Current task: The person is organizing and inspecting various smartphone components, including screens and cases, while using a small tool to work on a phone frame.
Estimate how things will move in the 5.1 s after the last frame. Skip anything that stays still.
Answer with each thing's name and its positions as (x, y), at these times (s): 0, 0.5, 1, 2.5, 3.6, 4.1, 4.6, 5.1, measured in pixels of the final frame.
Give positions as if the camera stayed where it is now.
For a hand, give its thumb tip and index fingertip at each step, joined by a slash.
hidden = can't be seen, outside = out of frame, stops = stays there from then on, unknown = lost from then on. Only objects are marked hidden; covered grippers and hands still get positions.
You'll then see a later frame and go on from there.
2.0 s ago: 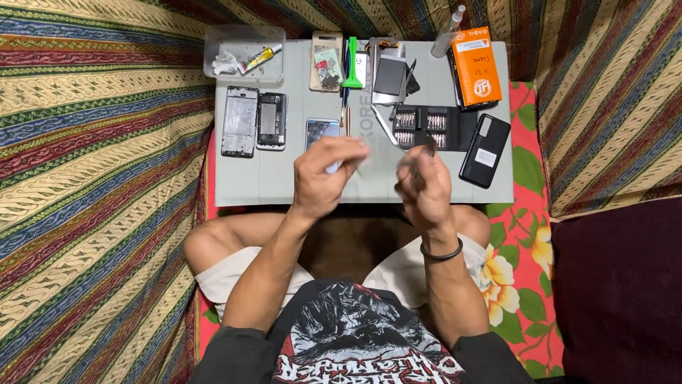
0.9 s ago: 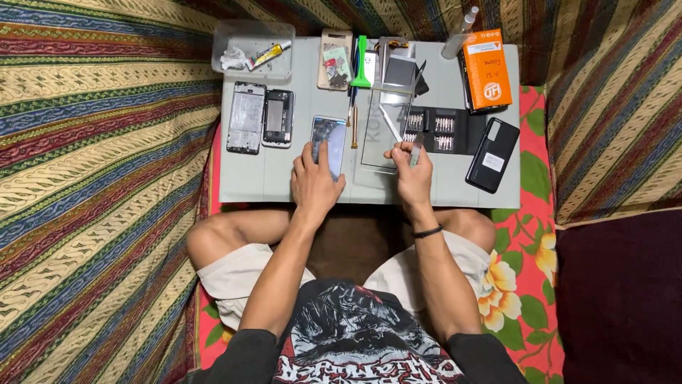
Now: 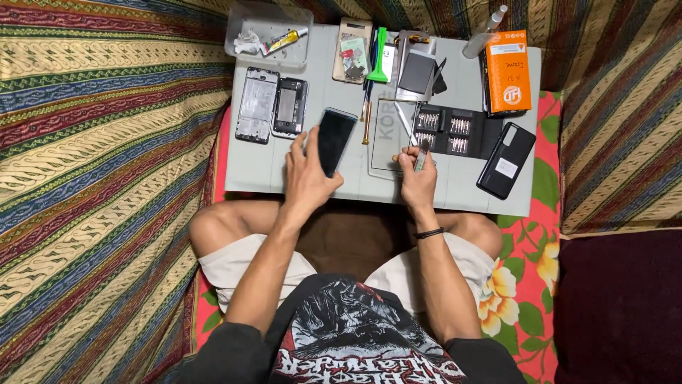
clear glass screen panel with thin frame: (392, 137) (393, 138) (390, 140) (338, 160) stops
phone display with light blue bezel: (334, 142) (251, 103) stops
flat metal pry tool: (421, 157) (419, 160) (418, 161) (376, 157) (489, 76) (462, 82) (443, 89) (425, 183)
gold precision screwdriver: (367, 123) (367, 123) (367, 123) (380, 142) (469, 91) (448, 107) (441, 133) (441, 133)
left hand: (335, 177)/(315, 126) (268, 134)/(243, 98) (287, 124)/(273, 100) (327, 157)/(324, 136) (329, 157)/(323, 133) (330, 157)/(324, 132) (332, 157)/(328, 137) (332, 159)/(328, 140)
right hand: (401, 154)/(403, 151) (399, 156)/(401, 153) (397, 157)/(399, 152) (382, 164)/(380, 155) (478, 77)/(495, 55) (455, 85)/(461, 66) (441, 92)/(449, 106) (417, 177)/(433, 164)

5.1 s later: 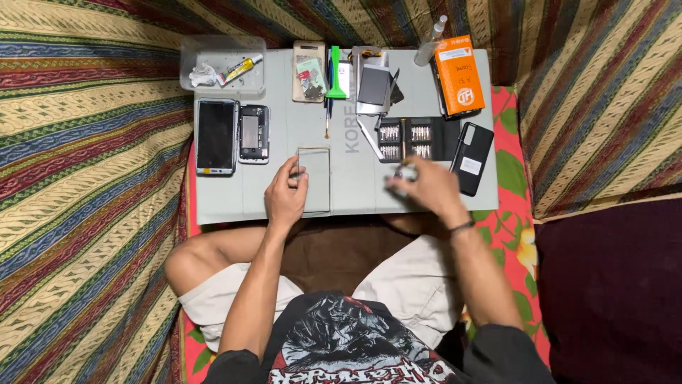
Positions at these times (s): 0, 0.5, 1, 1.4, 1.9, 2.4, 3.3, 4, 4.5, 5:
flat metal pry tool: (399, 188) (393, 167) (329, 92) (360, 157) (358, 163) (350, 164) (346, 158) stops
small black camera cover piece: (400, 175) (357, 133) (309, 86) stops
left hand: (305, 177)/(298, 159) (304, 177)/(295, 158) (302, 178)/(295, 160) (308, 172)/(303, 155) (334, 173)/(329, 156) stops
right hand: (389, 183)/(404, 168) (385, 171)/(386, 162) (331, 98)/(327, 84) (359, 159)/(356, 144) (353, 162)/(354, 150) (348, 165)/(349, 156) (344, 162)/(344, 155) stops

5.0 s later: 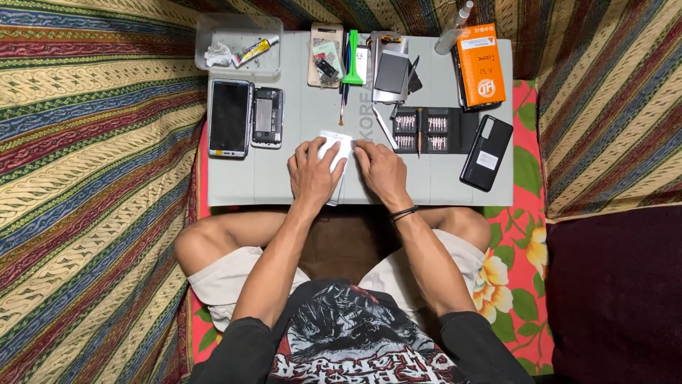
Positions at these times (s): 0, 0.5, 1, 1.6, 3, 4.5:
flat metal pry tool: (358, 147) (358, 145) (381, 138) (361, 144) (358, 149) (365, 143)
right hand: (357, 150)/(358, 145) (357, 148)/(358, 143) (379, 146)/(384, 128) (365, 148)/(365, 138) (362, 153)/(364, 149) (372, 148)/(369, 141)

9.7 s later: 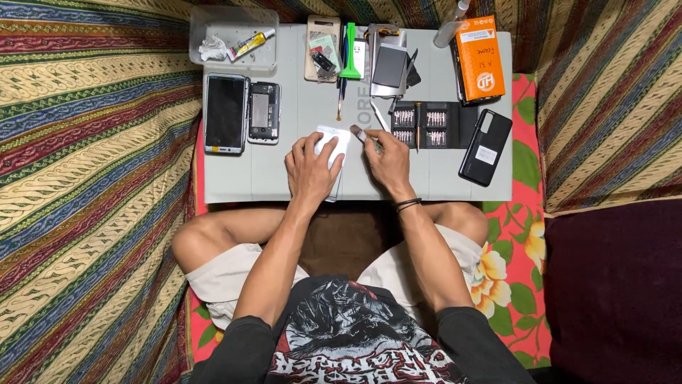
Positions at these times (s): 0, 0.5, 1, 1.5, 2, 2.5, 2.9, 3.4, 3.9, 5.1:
left hand: (341, 154)/(336, 141) (342, 154)/(336, 141) (342, 154)/(336, 141) (354, 134)/(350, 126) (342, 128)/(338, 132) (247, 44)/(233, 7) (333, 140)/(332, 130) (339, 148)/(335, 135) stops
right hand: (367, 140)/(365, 134) (366, 142)/(364, 137) (367, 142)/(364, 135) (369, 142)/(369, 135) (371, 141)/(370, 132) (370, 139)/(373, 130) (355, 141)/(358, 130) stops

